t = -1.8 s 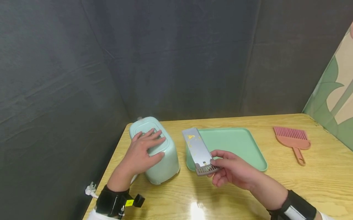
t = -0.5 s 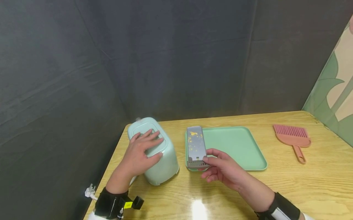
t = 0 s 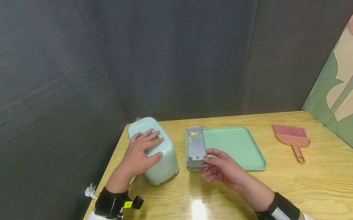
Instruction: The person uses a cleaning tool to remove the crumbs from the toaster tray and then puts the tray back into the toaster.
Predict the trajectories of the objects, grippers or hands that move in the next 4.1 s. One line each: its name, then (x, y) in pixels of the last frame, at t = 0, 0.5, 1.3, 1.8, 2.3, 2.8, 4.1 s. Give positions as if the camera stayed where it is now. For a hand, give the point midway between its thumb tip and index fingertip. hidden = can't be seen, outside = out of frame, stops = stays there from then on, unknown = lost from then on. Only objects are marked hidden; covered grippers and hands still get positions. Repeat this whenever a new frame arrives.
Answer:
metal crumb tray: (197, 147) (197, 146) (198, 144) (195, 148) (197, 148) (202, 149) (207, 157)
left hand: (166, 146) (170, 147) (201, 159) (202, 163) (199, 160) (197, 159) (195, 159)

